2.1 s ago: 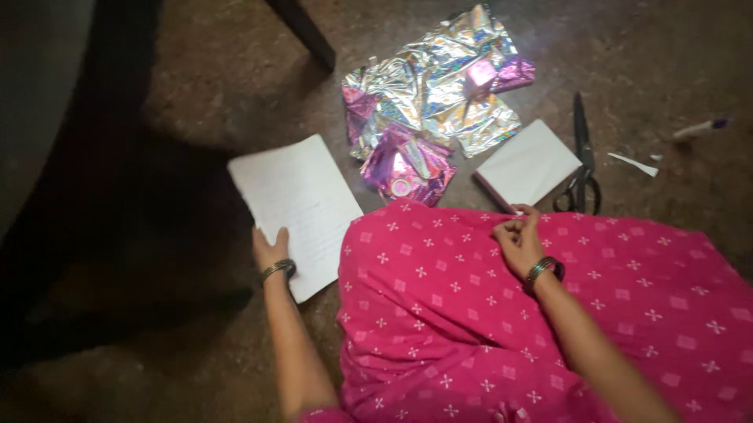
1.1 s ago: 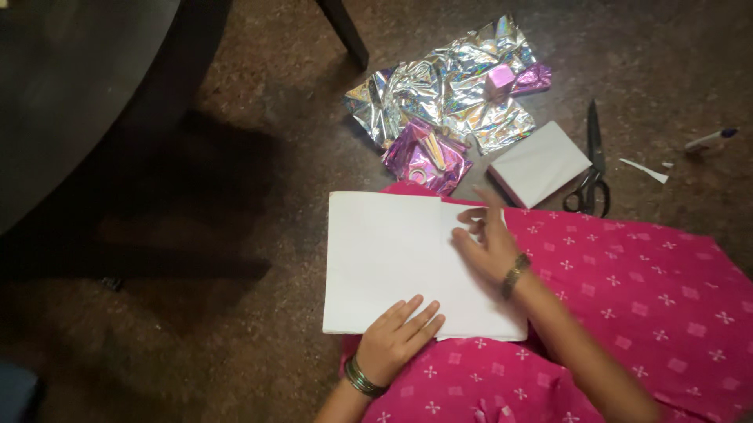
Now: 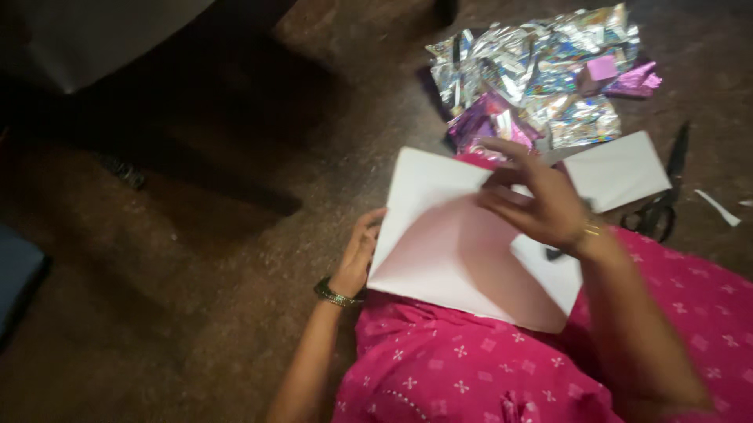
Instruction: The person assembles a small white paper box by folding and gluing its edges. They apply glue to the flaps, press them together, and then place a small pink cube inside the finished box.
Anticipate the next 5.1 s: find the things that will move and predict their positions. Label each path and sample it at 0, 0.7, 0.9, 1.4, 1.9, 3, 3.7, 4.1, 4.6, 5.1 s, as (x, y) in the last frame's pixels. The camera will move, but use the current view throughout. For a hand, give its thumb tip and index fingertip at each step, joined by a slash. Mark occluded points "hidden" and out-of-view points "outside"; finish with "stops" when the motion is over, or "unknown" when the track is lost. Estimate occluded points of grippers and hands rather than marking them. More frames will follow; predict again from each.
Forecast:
white paper notebook: (468, 241) (472, 233) (473, 233) (473, 229) (464, 244) (344, 184) (337, 180) stops
single white paper sheet: (447, 249) (466, 242) (469, 242) (493, 235) (491, 255) (728, 162) (684, 212) (693, 212) (610, 190) (592, 197)
small pink box: (599, 74) (599, 74) (599, 74) (599, 74) (599, 74) (599, 74) (604, 89) (598, 102) (608, 147) (620, 183)
left hand: (369, 236)/(385, 213) (392, 295)/(396, 272) (393, 292)/(397, 279) (390, 286)/(394, 279) (397, 241)/(386, 211) (331, 216)/(292, 210) (594, 113)/(595, 70) (583, 103)/(572, 83) (581, 135)/(588, 123) (605, 199)/(617, 161)
right hand: (483, 207)/(483, 142) (504, 199)/(518, 139) (507, 198)/(522, 139) (549, 200)/(577, 150) (553, 255)/(581, 197) (749, 219)/outside (744, 224)/outside outside (655, 214)/(709, 195) (636, 225)/(691, 204)

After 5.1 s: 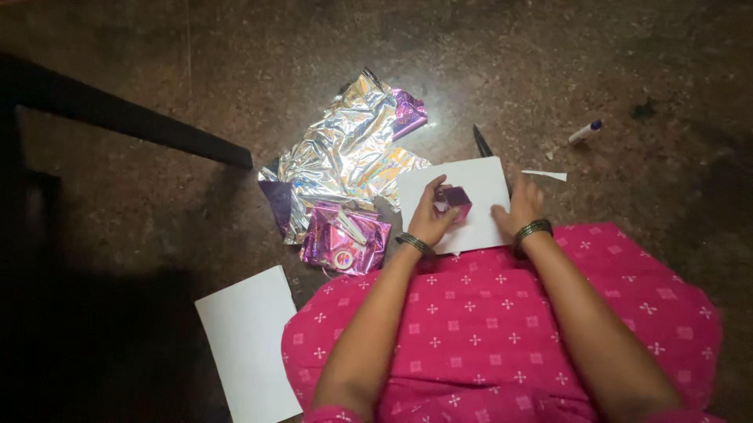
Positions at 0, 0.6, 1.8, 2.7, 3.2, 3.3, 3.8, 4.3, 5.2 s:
small pink box: (453, 203) (455, 205) (463, 204) (470, 204) (469, 201) (465, 202) (451, 209) (451, 205) (465, 194)
left hand: (458, 212)/(443, 178) (448, 220)/(451, 181) (452, 223)/(455, 190) (450, 221)/(451, 198) (444, 205)/(440, 197) (440, 203)/(436, 195) (440, 201)/(450, 202) (432, 191)/(445, 198) (334, 211)/(314, 207)
right hand: (497, 207)/(517, 169) (461, 219)/(464, 178) (467, 216)/(478, 163) (474, 220)/(480, 162) (472, 214)/(484, 158) (470, 213)/(475, 163) (465, 219)/(441, 195) (466, 213)/(453, 180) (469, 200)/(486, 148)

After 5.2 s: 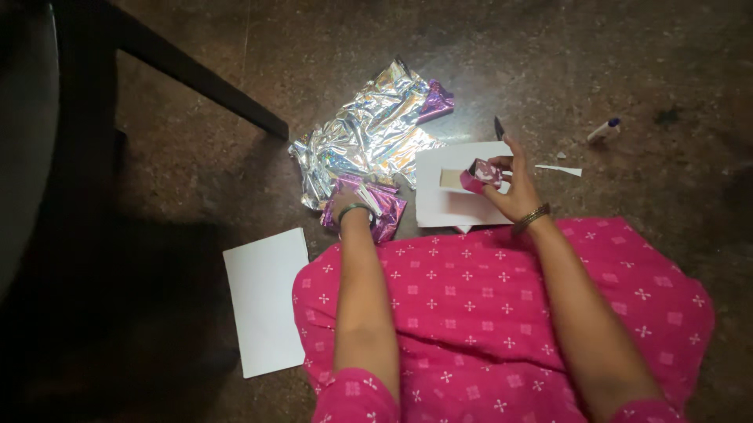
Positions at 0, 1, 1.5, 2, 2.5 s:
small pink box: (481, 176) (489, 176) (489, 187) (493, 182) (497, 152)
left hand: (359, 190)/(341, 185) (486, 370)/(499, 359) (487, 374)/(484, 359) (495, 374)/(494, 356) outside
right hand: (486, 187)/(508, 137) (493, 188)/(521, 141) (492, 195)/(519, 143) (497, 189)/(533, 138) (508, 165)/(552, 115)

